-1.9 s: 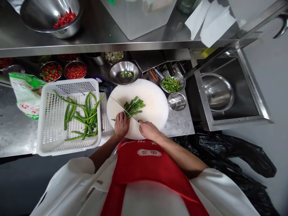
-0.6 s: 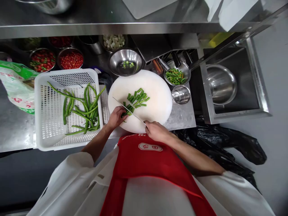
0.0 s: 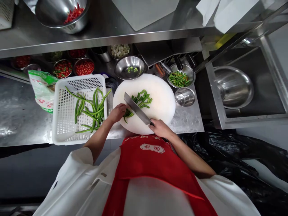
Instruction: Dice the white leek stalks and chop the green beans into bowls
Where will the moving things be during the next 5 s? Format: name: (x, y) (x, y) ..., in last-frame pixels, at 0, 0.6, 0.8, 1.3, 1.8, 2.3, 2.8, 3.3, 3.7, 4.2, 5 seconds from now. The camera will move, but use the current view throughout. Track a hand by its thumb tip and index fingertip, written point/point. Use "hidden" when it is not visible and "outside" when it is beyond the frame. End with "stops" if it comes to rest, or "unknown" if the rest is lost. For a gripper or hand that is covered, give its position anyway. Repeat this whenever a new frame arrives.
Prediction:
steel cleaver with black handle: (139, 112) (141, 112) (142, 112) (142, 112) (143, 111) (139, 114) (133, 118) (130, 117) (142, 112) (140, 121) (141, 117)
left hand: (124, 111)/(129, 108) (129, 75)/(125, 69) (129, 104)/(127, 106) (129, 115)/(130, 116) (127, 81)/(126, 82) (124, 111)/(122, 112) (126, 117)/(125, 117) (124, 118)/(126, 118) (133, 114)/(132, 114) (129, 117)/(129, 117) (128, 117)/(130, 116)
right hand: (149, 125)/(150, 127) (150, 128)/(149, 128) (150, 129)/(149, 129) (150, 128)/(149, 128) (151, 128)/(149, 127) (149, 129)/(147, 129) (147, 129)/(144, 126) (146, 129)/(143, 126) (152, 129)/(151, 129) (152, 135)/(149, 131) (152, 132)/(149, 131)

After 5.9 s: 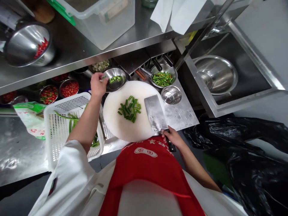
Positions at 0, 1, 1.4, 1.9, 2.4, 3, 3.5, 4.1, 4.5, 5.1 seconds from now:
steel cleaver with black handle: (158, 117) (166, 111) (198, 93) (160, 113) (153, 119) (181, 107) (194, 110) (145, 116) (142, 115) (142, 114)
bunch of chopped green beans: (130, 109) (160, 90) (171, 97) stops
bunch of long green beans: hidden hidden hidden hidden hidden hidden hidden hidden (75, 124) (82, 122)
left hand: (106, 81)/(104, 78) (166, 94)/(164, 88) (175, 91)/(176, 92) (126, 110)/(123, 107) (149, 122)/(142, 114) (176, 93)/(175, 89) (142, 99)/(143, 100) (95, 132)/(90, 126) (75, 119)/(79, 117) (90, 119)/(87, 116)
right hand: (161, 131)/(164, 133) (165, 120)/(168, 121) (193, 108)/(194, 110) (171, 126)/(172, 126) (164, 129)/(162, 127) (185, 120)/(186, 122) (192, 124)/(195, 127) (151, 131)/(153, 127) (145, 131)/(150, 126) (143, 130)/(148, 125)

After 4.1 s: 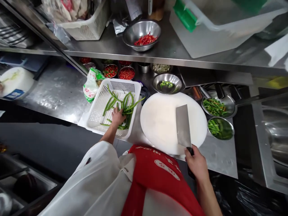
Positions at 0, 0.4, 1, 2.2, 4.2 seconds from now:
left hand: (126, 116)/(124, 109) (123, 97)/(125, 97) (127, 103)/(125, 99) (117, 104)/(114, 100) (121, 103)/(120, 102)
right hand: (185, 148)/(186, 146) (179, 145)/(183, 142) (177, 142)/(182, 141) (180, 142)/(182, 142) (183, 142)/(185, 145)

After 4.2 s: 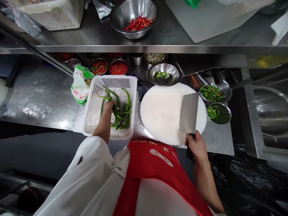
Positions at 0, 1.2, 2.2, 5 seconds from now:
steel cleaver with black handle: (189, 118) (207, 123) (200, 123) (196, 118)
bunch of long green beans: (112, 102) (166, 113) (169, 113) (166, 116)
left hand: (117, 102)/(115, 101) (167, 116)/(171, 114) (176, 104)/(173, 99) (102, 110)/(98, 109)
right hand: (187, 133)/(188, 136) (214, 144)/(206, 136) (208, 144)/(200, 131) (198, 136)/(202, 139)

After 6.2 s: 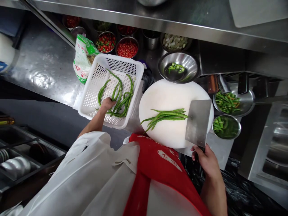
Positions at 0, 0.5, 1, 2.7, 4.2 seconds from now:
steel cleaver with black handle: (198, 127) (198, 126) (198, 125) (191, 124) (195, 124)
bunch of long green beans: (121, 97) (120, 97) (130, 98) (171, 105) (168, 111)
left hand: (114, 104)/(113, 103) (117, 112)/(114, 111) (137, 111)/(136, 111) (172, 118)/(175, 101) (175, 119)/(175, 109)
right hand: (192, 144)/(195, 148) (193, 144)/(195, 147) (193, 143)/(195, 146) (189, 142)/(191, 133) (197, 146)/(195, 132)

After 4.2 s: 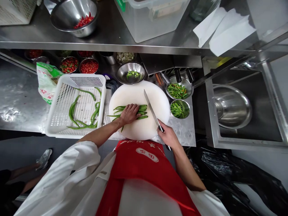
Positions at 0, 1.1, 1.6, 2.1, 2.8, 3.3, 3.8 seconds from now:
steel cleaver with black handle: (153, 113) (152, 113) (152, 117) (146, 108) (159, 117) (152, 85) (164, 122)
bunch of long green beans: (131, 113) (132, 112) (131, 111) (127, 110) stops
bunch of long green beans: (131, 109) (132, 109) (131, 108) (127, 107) stops
left hand: (140, 114)/(139, 106) (140, 115)/(138, 104) (141, 115)/(139, 104) (137, 115)/(136, 104) (154, 103)/(154, 100) (134, 69)/(136, 69) (133, 116)/(134, 104)
right hand: (158, 130)/(156, 119) (156, 132)/(154, 127) (157, 133)/(156, 133) (151, 125)/(150, 122) (159, 131)/(161, 133) (153, 102)/(155, 103) (167, 138)/(169, 140)

